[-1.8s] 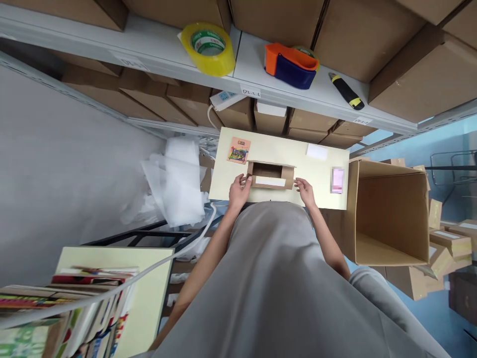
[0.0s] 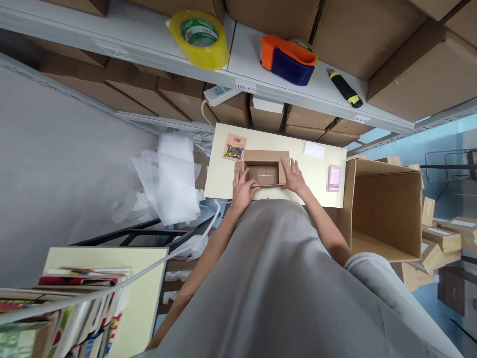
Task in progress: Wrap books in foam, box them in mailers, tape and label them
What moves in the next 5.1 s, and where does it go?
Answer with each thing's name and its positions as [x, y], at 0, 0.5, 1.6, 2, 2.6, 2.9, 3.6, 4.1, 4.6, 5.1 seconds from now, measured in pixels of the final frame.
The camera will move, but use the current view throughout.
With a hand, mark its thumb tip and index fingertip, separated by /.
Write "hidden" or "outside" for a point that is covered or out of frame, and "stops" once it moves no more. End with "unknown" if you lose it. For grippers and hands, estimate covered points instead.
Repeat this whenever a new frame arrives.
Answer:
small brown cardboard mailer box: [264, 171] [278, 147] [281, 141] stops
white foam wrapping sheet: hidden hidden [155, 180] [155, 180] [138, 183] [156, 176] [235, 184] [255, 179] [257, 181] [291, 184]
left hand: [257, 188]/[257, 187] [268, 163]/[269, 163] [163, 198]/[161, 196] [151, 194]/[148, 194] [129, 192]/[127, 194] [137, 183]/[143, 185] unknown
right hand: [279, 188]/[281, 160] [291, 167]/[297, 140] [187, 181]/[188, 183] [159, 193]/[160, 195] [146, 195]/[151, 197] [140, 174]/[157, 176] [258, 184]/[262, 184] [275, 182]/[278, 178] [265, 192]/[269, 179] [307, 195]/[310, 197]

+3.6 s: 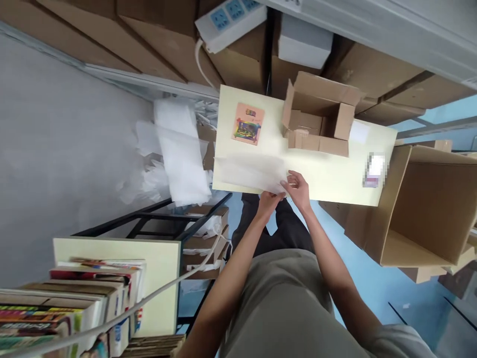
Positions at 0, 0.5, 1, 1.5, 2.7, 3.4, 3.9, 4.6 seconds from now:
small orange picture book: [248, 124] [248, 124] [248, 124] [248, 124] [248, 124] [248, 124] [247, 125] [273, 173]
white foam wrapping sheet: [252, 172] [275, 165] [282, 173] [325, 179] [297, 176] [290, 175] stops
right hand: [283, 177]/[287, 175] [299, 171]/[303, 166] [295, 191]/[300, 172] [348, 197]/[346, 196] [340, 187]/[339, 189] [288, 179]/[296, 166] [251, 150]/[252, 138] [278, 178]/[280, 179]

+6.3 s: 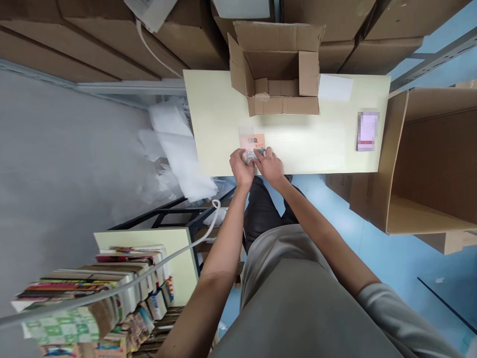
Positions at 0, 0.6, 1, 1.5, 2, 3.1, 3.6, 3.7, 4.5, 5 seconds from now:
small orange picture book: [253, 146] [261, 146] [278, 148] [278, 151] [270, 148] [258, 154] [280, 151] [280, 151] [294, 154] hidden
white foam wrapping sheet: [272, 146] [271, 142] [283, 145] [283, 149] [275, 147] [260, 153] [281, 150] [280, 150] [296, 153] [289, 165]
left hand: [251, 161]/[246, 151] [263, 164]/[259, 150] [287, 164]/[289, 151] [270, 155]/[267, 153] [272, 160]/[269, 153] [258, 158]/[250, 152] [277, 157]/[270, 148] [273, 158]/[267, 151] [289, 156]/[279, 150] [285, 164]/[286, 142]
right hand: [255, 159]/[254, 150] [266, 159]/[261, 150] [290, 147]/[287, 143] [291, 150]/[288, 150] [279, 147]/[278, 147] [270, 162]/[263, 154] [292, 154]/[289, 151] [291, 155]/[289, 151] [294, 159]/[290, 164] [297, 162]/[289, 148]

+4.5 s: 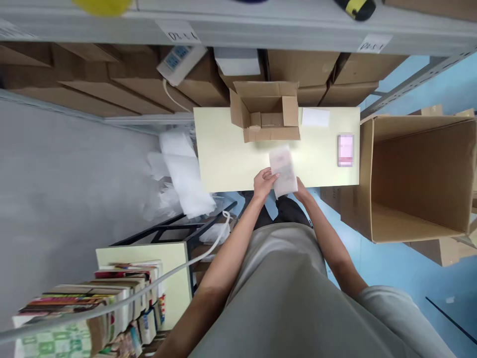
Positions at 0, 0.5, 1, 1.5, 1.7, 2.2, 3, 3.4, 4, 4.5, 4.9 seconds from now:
small brown cardboard mailer box: [267, 113] [267, 113] [267, 113] [256, 135] [248, 157] [244, 171] [248, 171] [249, 170] [254, 164] [253, 162] [255, 159]
white foam wrapping sheet: [282, 171] [274, 179] [280, 160] [279, 129] [250, 141] [227, 156] [251, 166] [251, 165] [260, 162] hidden hidden
left hand: [278, 173]/[271, 168] [273, 180]/[273, 163] [262, 140]/[271, 134] [253, 156]/[259, 161] [245, 176]/[252, 178] [241, 179]/[248, 172] [245, 179]/[249, 174] [233, 168]/[237, 163] [255, 184]/[251, 162] [236, 162]/[231, 151] [237, 154]/[237, 151]
right hand: [282, 176]/[280, 180] [283, 178]/[275, 167] [305, 168]/[299, 166] [306, 152]/[302, 150] [277, 154]/[275, 152] [250, 156]/[248, 155] [271, 165]/[270, 163] [270, 164]/[269, 162] [277, 148]/[278, 140] [276, 160]/[277, 160] [283, 158]/[282, 155]

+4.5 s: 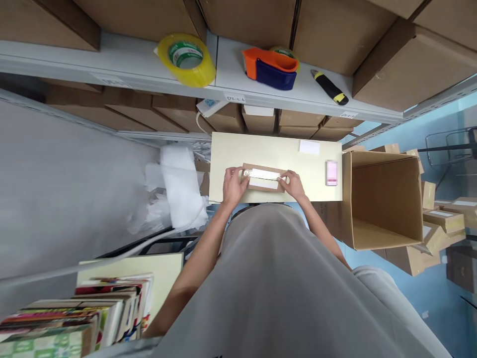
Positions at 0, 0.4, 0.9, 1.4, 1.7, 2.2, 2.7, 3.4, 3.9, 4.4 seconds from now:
small brown cardboard mailer box: [264, 179] [267, 177] [272, 173] stops
orange and blue tape dispenser: [271, 68] [271, 68] [271, 68] [271, 68] [267, 62] [264, 126] [256, 175] [250, 199] [264, 197] [276, 173]
left hand: [248, 178]/[245, 169] [250, 173]/[249, 170] [253, 174]/[255, 173] [257, 137]/[261, 133] [257, 110]/[262, 100] [253, 161]/[251, 154] [249, 189]/[250, 185] [237, 192]/[241, 190] [236, 180]/[237, 182] [243, 175]/[242, 176]
right hand: [280, 178]/[280, 178] [286, 177]/[285, 175] [290, 175]/[288, 172] [283, 126]/[279, 120] [272, 74]/[276, 58] [259, 136]/[263, 130] [247, 186]/[255, 181] [252, 209]/[263, 203] [258, 202]/[277, 200] [270, 179]/[286, 178]

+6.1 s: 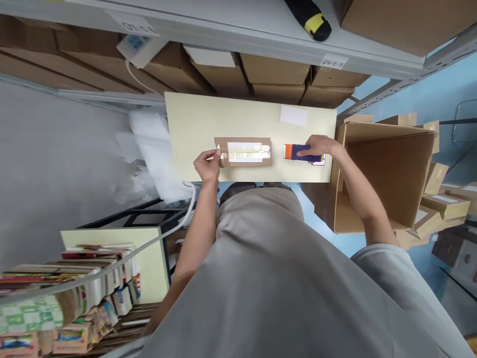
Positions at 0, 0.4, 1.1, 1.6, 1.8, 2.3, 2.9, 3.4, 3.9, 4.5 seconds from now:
small brown cardboard mailer box: [244, 152] [244, 152] [244, 152] [244, 153] [245, 151] [237, 137] [216, 139] stops
orange and blue tape dispenser: [301, 152] [287, 151] [297, 148] [297, 149] [297, 149] [297, 149] [297, 149] [298, 147] [287, 151] [269, 170]
right hand: [293, 158]/[308, 157] [277, 154]/[283, 152] [293, 153]/[296, 149] [258, 150]/[269, 146] [260, 149]/[272, 145] [262, 146]/[268, 143] [254, 165]/[256, 155] [294, 156]/[299, 149] [285, 157]/[285, 155] [267, 177]/[268, 178]

